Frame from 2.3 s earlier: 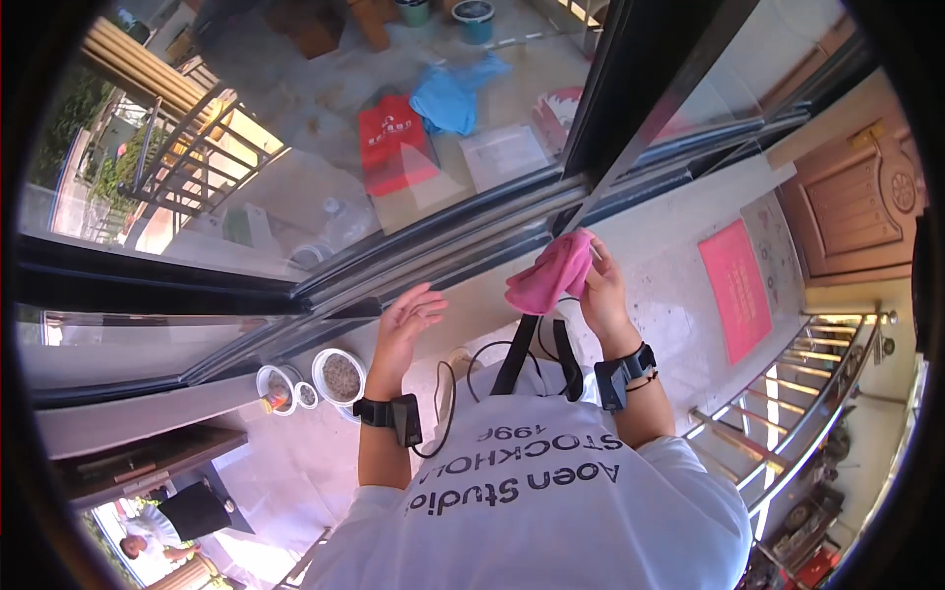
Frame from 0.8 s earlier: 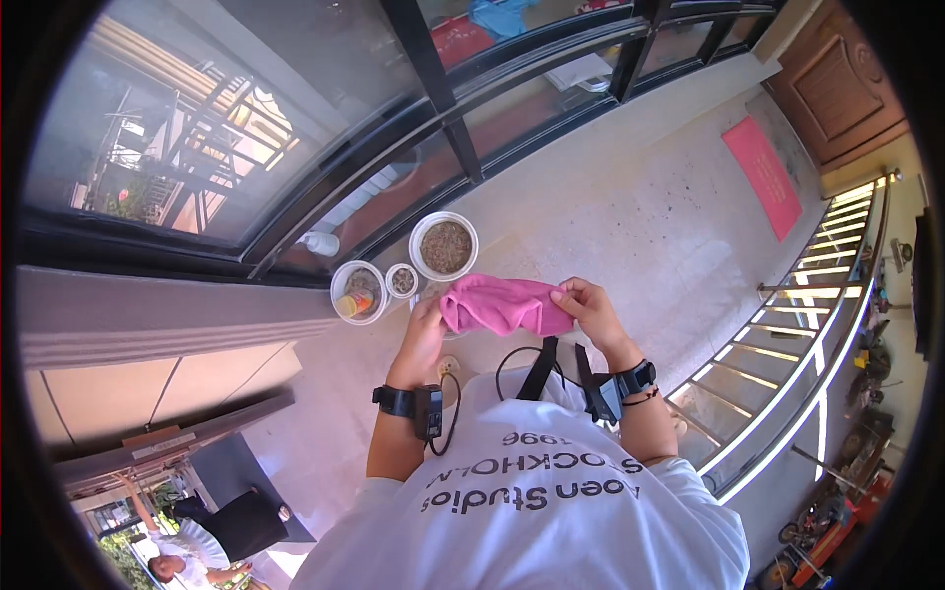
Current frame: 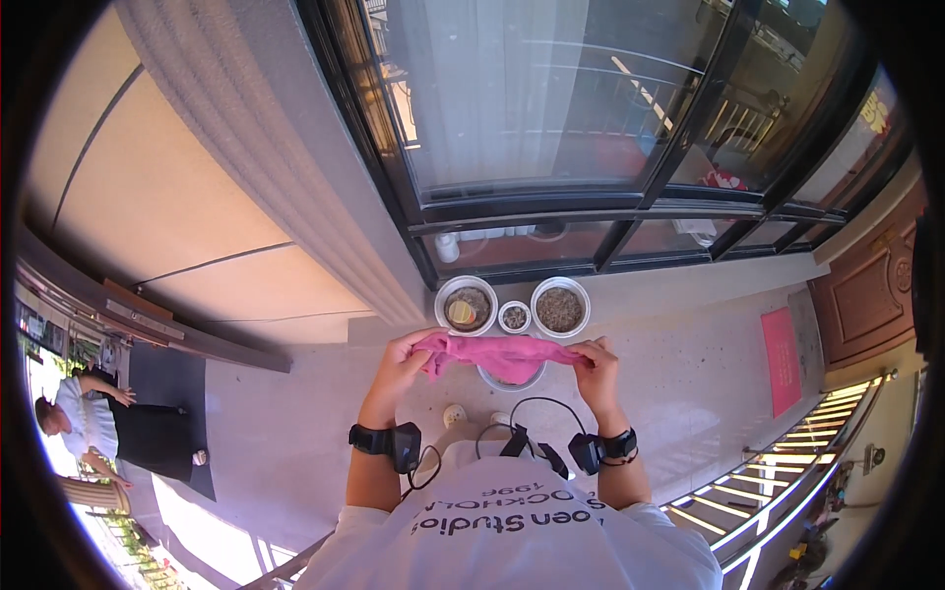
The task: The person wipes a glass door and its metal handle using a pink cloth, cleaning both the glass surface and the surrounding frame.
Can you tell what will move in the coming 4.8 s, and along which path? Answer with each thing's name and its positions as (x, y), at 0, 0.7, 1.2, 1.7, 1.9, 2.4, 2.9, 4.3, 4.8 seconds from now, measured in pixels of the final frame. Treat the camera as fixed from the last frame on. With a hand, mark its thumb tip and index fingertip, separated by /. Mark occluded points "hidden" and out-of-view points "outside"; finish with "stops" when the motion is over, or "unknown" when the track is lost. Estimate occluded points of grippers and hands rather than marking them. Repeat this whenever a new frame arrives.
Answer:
pink cloth: (502, 355) (302, 361) (211, 370) (103, 333) (96, 316) (91, 301) (106, 310) (95, 297) (57, 282)
left hand: (430, 349)/(441, 331) (248, 357)/(258, 349) (179, 382)/(185, 381) (79, 350)/(81, 339) (84, 314)/(74, 306) (99, 296)/(81, 286) (110, 304)/(97, 289) (101, 298)/(95, 290) (60, 281)/(51, 272)
right hand: (571, 360)/(565, 343) (360, 379)/(375, 381) (240, 363)/(253, 362) (137, 326)/(134, 323) (122, 315)/(117, 312) (95, 302)/(89, 274) (108, 305)/(107, 285) (95, 302)/(88, 293) (56, 273)/(45, 274)

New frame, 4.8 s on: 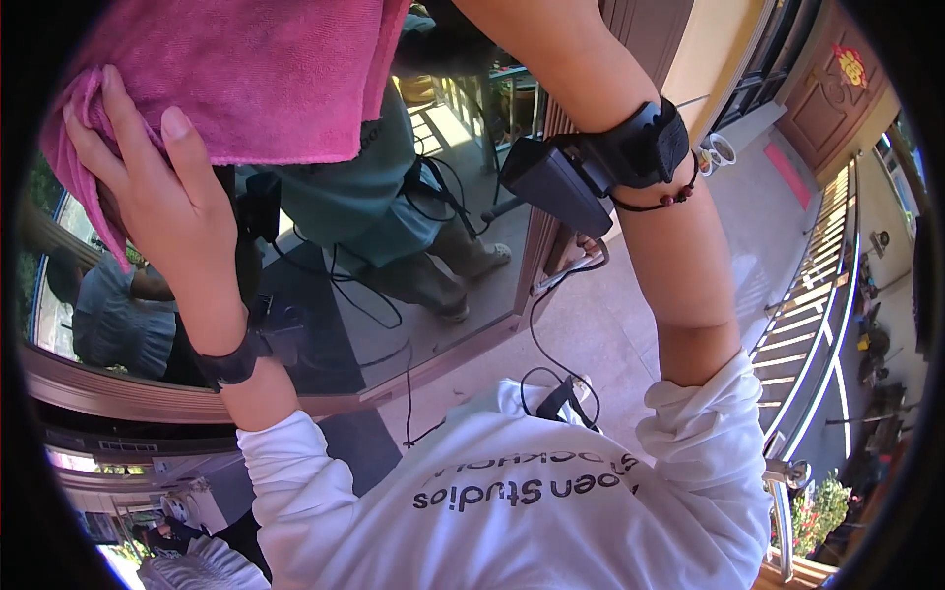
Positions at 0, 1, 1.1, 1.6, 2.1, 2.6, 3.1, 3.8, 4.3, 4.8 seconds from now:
pink cloth: (244, 74) (408, 280) (417, 300) (436, 397) (448, 437) (177, 389) (142, 356) (144, 353) hidden (394, 9)
left hand: (204, 127)/(138, 83) (386, 303)/(372, 281) (390, 332)/(377, 311) (353, 409)/(338, 395) (347, 468)/(341, 451) (179, 453)/(145, 433) (152, 375)/(115, 361) (152, 363)/(122, 345) unknown
right hand: outside (458, 274)/(439, 254) (469, 305)/(451, 284) (517, 361)/(516, 354) (537, 387)/(526, 374) (293, 411)/(281, 360) (170, 353)/(140, 328) (157, 351)/(123, 325) unknown

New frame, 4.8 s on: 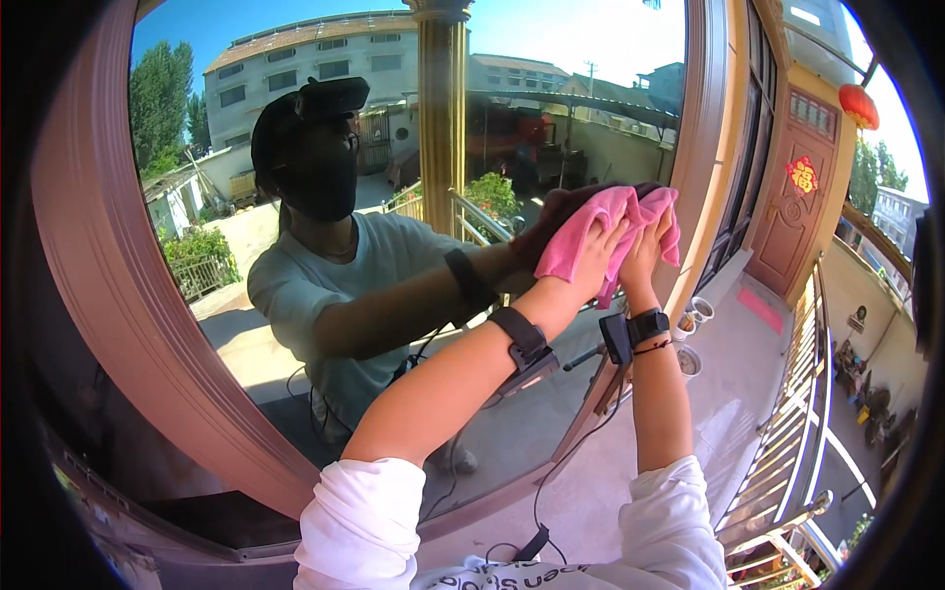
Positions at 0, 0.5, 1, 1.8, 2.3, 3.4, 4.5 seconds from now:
pink cloth: (608, 229) (310, 127) (358, 139) (586, 327) (532, 220) (365, 423) (409, 377)
left hand: (605, 251)/(626, 218) (295, 139)/(256, 85) (303, 137)/(276, 76) (585, 342)/(608, 307) (512, 207)/(520, 150) (367, 445)/(355, 418) (387, 416)/(370, 384)
right hand: (628, 219)/(647, 195) (334, 105)/(354, 27) (375, 62)/outside (593, 314)/(603, 299) (580, 174)/(616, 129) (383, 427)/(363, 395) (423, 394)/(440, 325)

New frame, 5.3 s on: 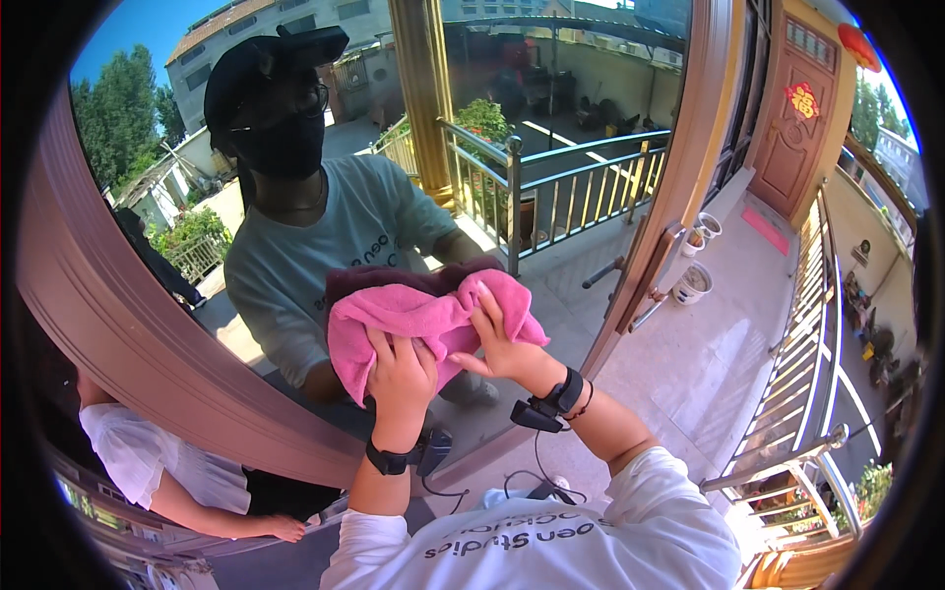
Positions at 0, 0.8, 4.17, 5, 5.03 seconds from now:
pink cloth: (433, 322) (534, 268) (516, 260) (501, 315) (481, 318)
left hand: (417, 339)/(395, 305) (541, 298)/(536, 268) (516, 285)/(487, 261) (467, 360)/(457, 343) (448, 363)/(432, 348)
right hand: (451, 354)/(464, 292) (533, 278)/(535, 244) (522, 273)/(533, 228) (489, 315)/(528, 275) (466, 318)/(506, 272)

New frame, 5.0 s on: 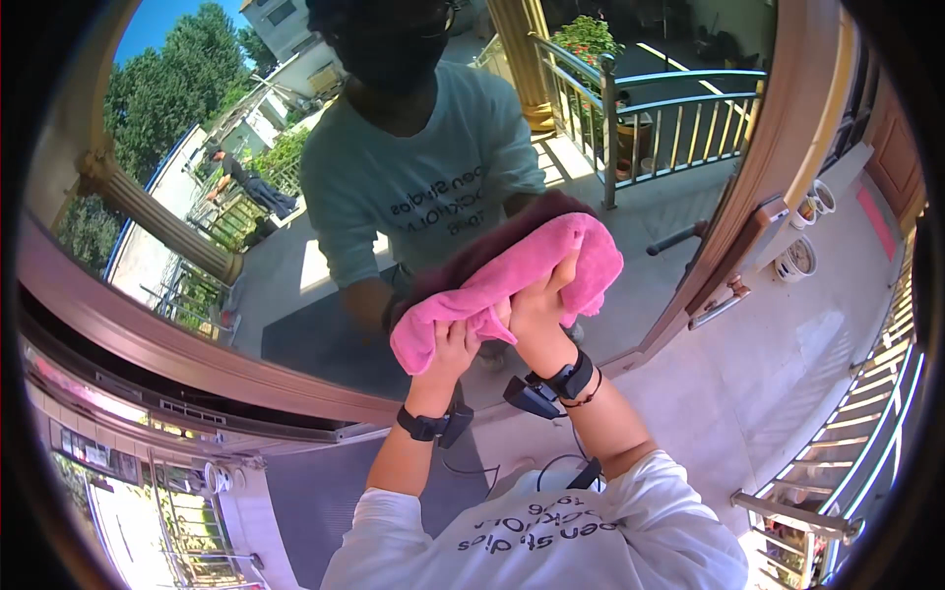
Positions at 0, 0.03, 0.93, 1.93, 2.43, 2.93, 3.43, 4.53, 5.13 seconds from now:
pink cloth: (506, 285) (476, 288) (431, 243) (585, 296) (592, 300) (531, 184) (452, 350) (623, 282) (642, 291)
left hand: (469, 328)/(457, 309) (446, 329)/(427, 311) (429, 288)/(387, 259) (544, 318)/(563, 293) (563, 314)/(588, 289) (476, 233)/(425, 175) (428, 379)/(424, 359) (608, 310)/(615, 282) (638, 314)/(654, 285)
right hand: (484, 286)/(528, 245) (449, 291)/(484, 245) (443, 252)/(440, 191) (580, 283)/(615, 265) (593, 290)/(640, 281) (508, 187)/(561, 111) (444, 363)/(444, 352) (621, 282)/(633, 255) (644, 298)/(659, 273)

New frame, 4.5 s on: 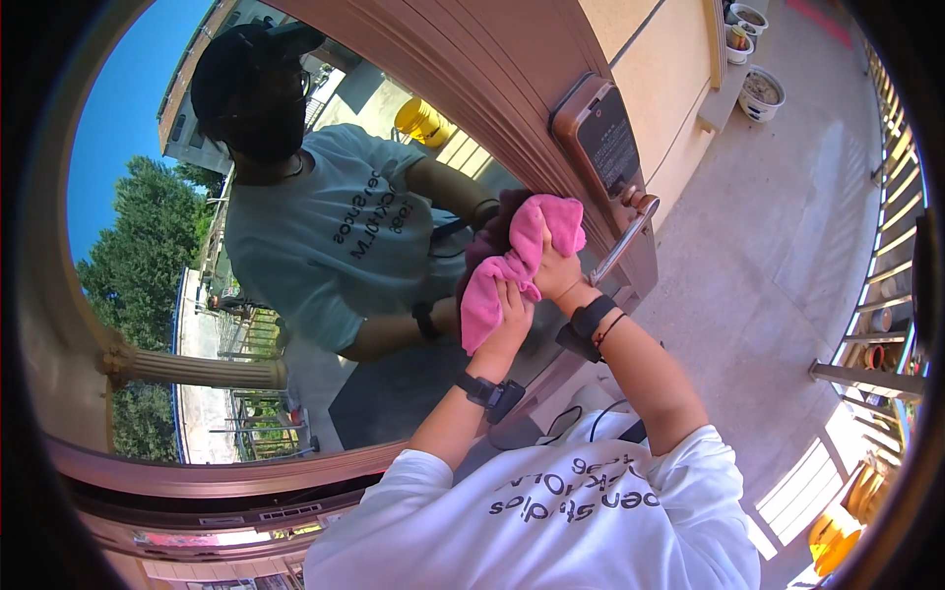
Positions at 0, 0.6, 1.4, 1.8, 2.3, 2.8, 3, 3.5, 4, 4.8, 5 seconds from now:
pink cloth: (517, 263) (541, 261) (513, 259) (479, 222) (360, 215) (405, 282) (400, 264) (535, 294) (552, 287) (554, 306) (568, 307)
left hand: (522, 293)/(507, 267) (554, 283)/(549, 250) (526, 277)/(517, 248) (490, 243)/(474, 204) (356, 263)/(310, 235) (384, 292)/(369, 264) (409, 269)/(390, 249) (522, 317)/(526, 283) (559, 301)/(562, 273) (553, 325)/(562, 304) (567, 321)/(571, 301)
right hand: (512, 266)/(507, 235) (545, 269)/(550, 234) (513, 270)/(522, 228) (490, 232)/(485, 183) (389, 236)/(371, 184) (439, 305)/(424, 287) (423, 284)/(412, 254) (528, 304)/(544, 279) (546, 290)/(550, 276) (555, 308)/(581, 291) (557, 308)/(588, 292)

